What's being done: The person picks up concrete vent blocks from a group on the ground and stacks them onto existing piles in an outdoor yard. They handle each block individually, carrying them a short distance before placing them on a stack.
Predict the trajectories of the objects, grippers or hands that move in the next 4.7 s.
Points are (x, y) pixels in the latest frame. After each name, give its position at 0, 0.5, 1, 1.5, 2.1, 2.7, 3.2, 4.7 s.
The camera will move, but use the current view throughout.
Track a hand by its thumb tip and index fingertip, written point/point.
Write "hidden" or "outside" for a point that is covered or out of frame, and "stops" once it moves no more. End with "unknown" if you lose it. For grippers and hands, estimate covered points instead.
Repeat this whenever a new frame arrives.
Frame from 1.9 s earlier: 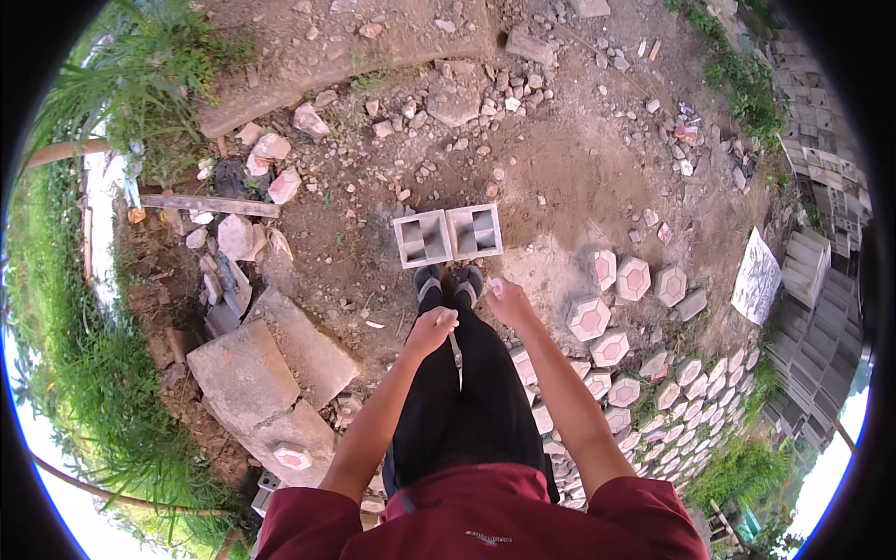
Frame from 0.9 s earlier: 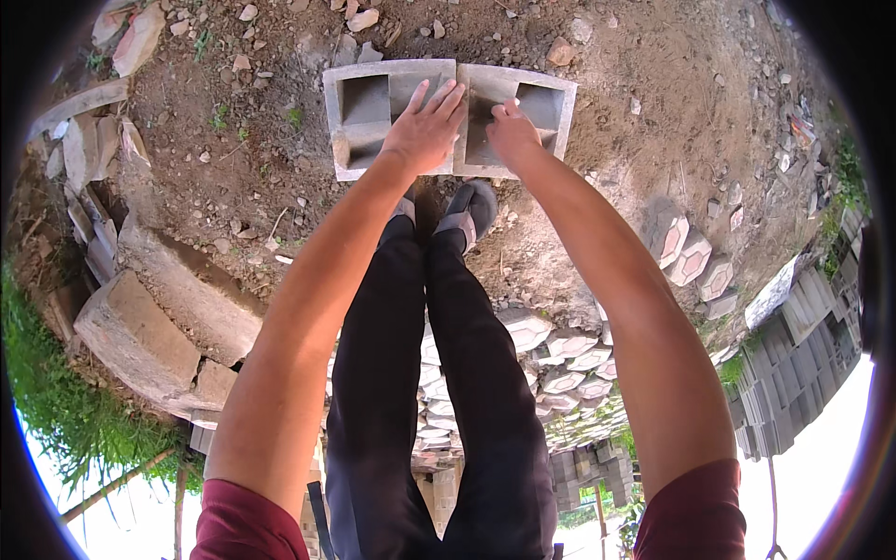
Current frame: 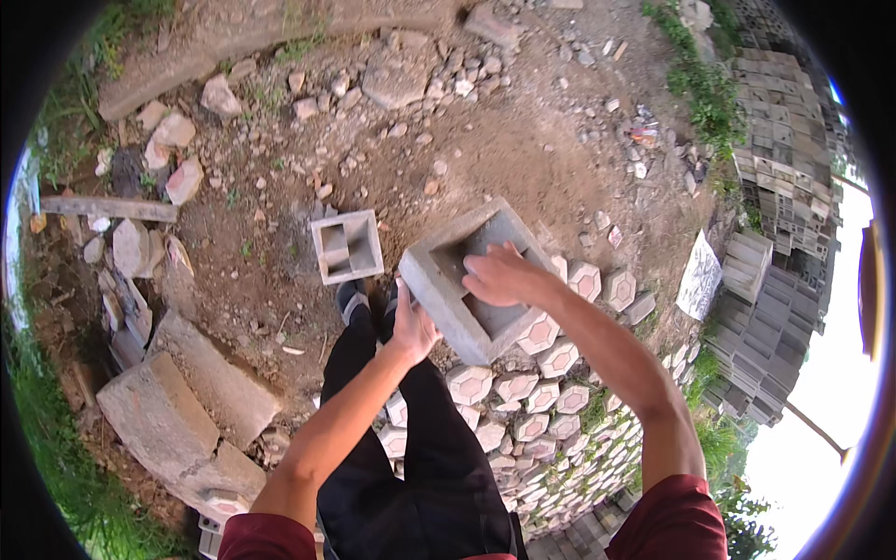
gray square concrete vent block: (480, 280) (594, 557) (504, 553) outside outside outside outside outside
left hand: (399, 281)/(436, 281) (520, 413)/(568, 402) (499, 485)/(505, 471) (584, 534)/(569, 535) outside outside outside outside
right hand: (470, 280)/(480, 277) outside outside/(543, 549) outside outside outside outside outside

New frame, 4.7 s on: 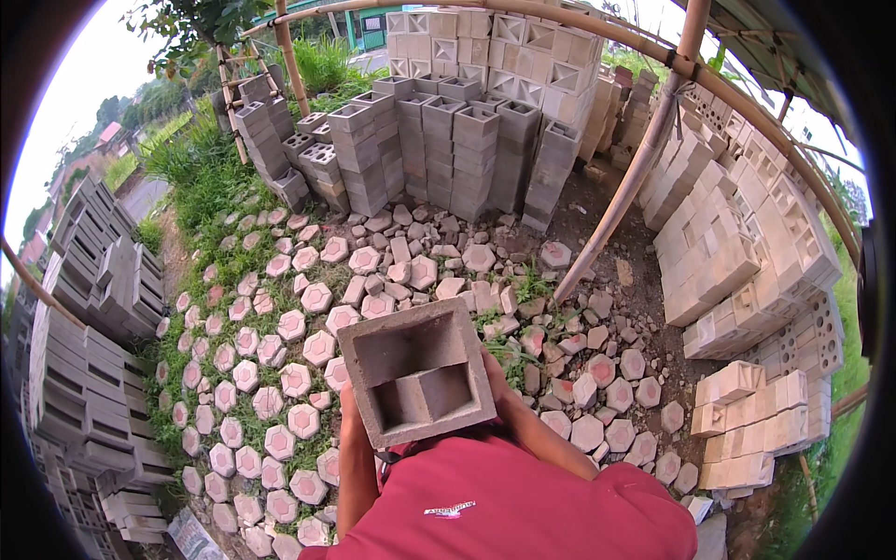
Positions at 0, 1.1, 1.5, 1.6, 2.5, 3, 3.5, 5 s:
gray square concrete vent block: (416, 371) (393, 173) (386, 141) (384, 136) (338, 118) (325, 107) (328, 109) (374, 97)
left hand: (365, 372)/(379, 372) (365, 169)/(374, 174) (355, 143)/(365, 145) (354, 139)/(363, 141) (321, 119)/(330, 121) (315, 106)/(324, 112) (320, 103)/(328, 112) (371, 93)/(370, 96)
right hand: (479, 345)/(457, 346) (433, 165)/(422, 171) (417, 128)/(408, 139) (413, 121)/(405, 133) (363, 108)/(357, 117) (330, 107)/(336, 109) (333, 112)/(336, 112) (379, 100)/(380, 102)

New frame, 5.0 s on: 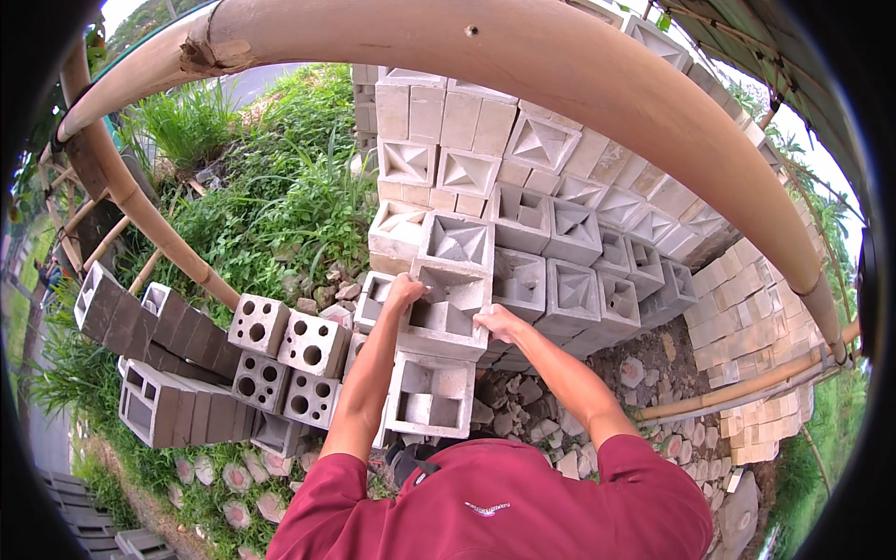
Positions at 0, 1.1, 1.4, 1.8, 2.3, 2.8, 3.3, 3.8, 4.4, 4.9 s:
left hand: (428, 287)/(417, 284) (437, 307)/(437, 307) (428, 301)/(418, 303) (438, 409)/(448, 407) (525, 504)/(519, 505) outside outside (699, 548)/(694, 547) outside outside
right hand: (474, 320)/(473, 320) (481, 321)/(493, 330) (492, 317)/(488, 324) (514, 458)/(497, 456) (547, 555)/(540, 553) outside outside outside outside outside

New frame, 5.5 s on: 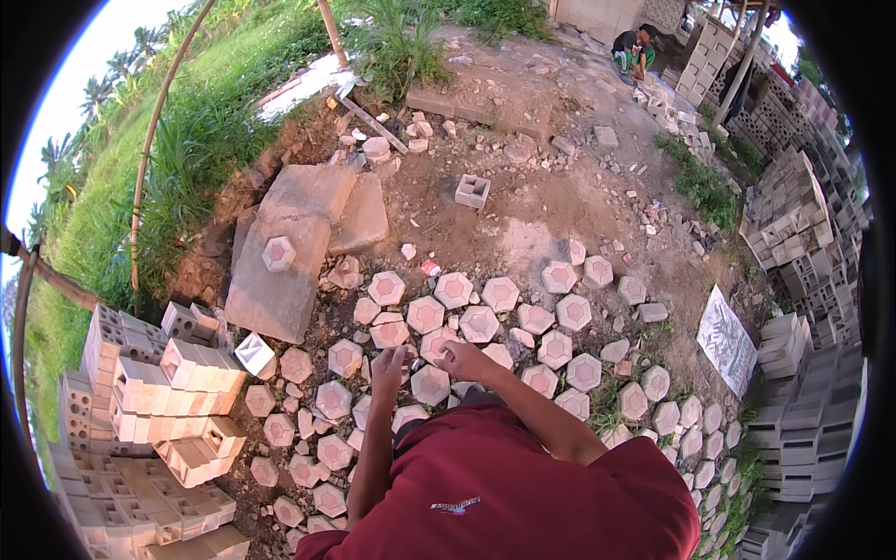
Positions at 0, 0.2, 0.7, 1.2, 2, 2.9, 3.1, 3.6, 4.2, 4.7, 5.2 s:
gray square concrete vent block: (472, 190) (472, 190) (472, 190) (472, 190) (472, 190) (477, 194) (478, 177) (485, 138) (507, 169) (516, 246) (552, 390)
left hand: (400, 347)/(407, 348) (423, 300)/(431, 304) (441, 164)/(444, 172) (448, 128)/(452, 136) (461, 168)/(458, 171) (457, 186)/(462, 195) (458, 171)/(465, 181) (479, 123)/(485, 133) (530, 152)/(524, 166) (565, 238)/(551, 254) (608, 391)/(584, 399)
right hand: (437, 364)/(444, 351) (460, 319)/(466, 306) (478, 194)/(483, 198) (481, 140)/(481, 143) (491, 174)/(496, 183) (477, 188)/(482, 192) (477, 169)/(481, 173) (515, 102)/(521, 105) (502, 192)/(505, 194) (482, 270)/(493, 278) (504, 410)/(514, 413)

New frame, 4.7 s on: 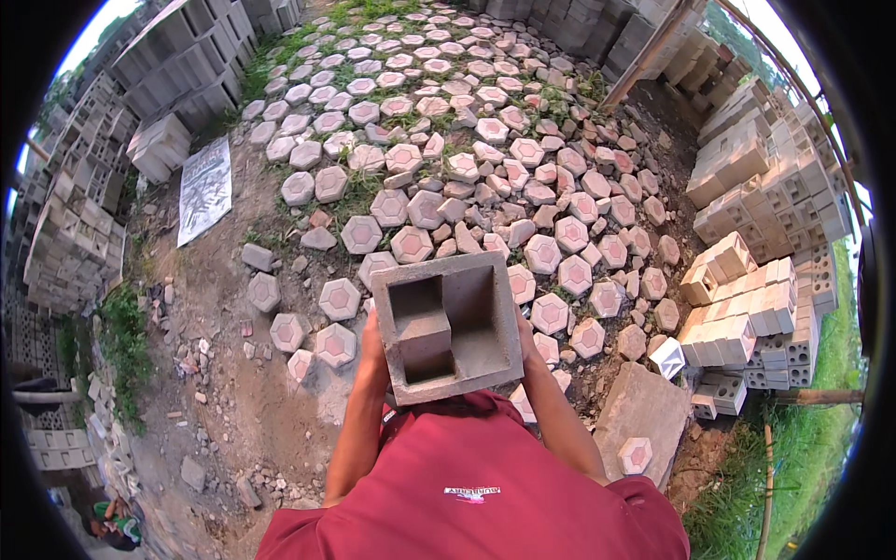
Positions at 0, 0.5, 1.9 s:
gray square concrete vent block: (447, 326) (482, 152) outside
left hand: (375, 307)/(401, 302) (427, 123)/(448, 135) outside
right hand: (509, 302)/(489, 299) (539, 149)/(521, 152) outside

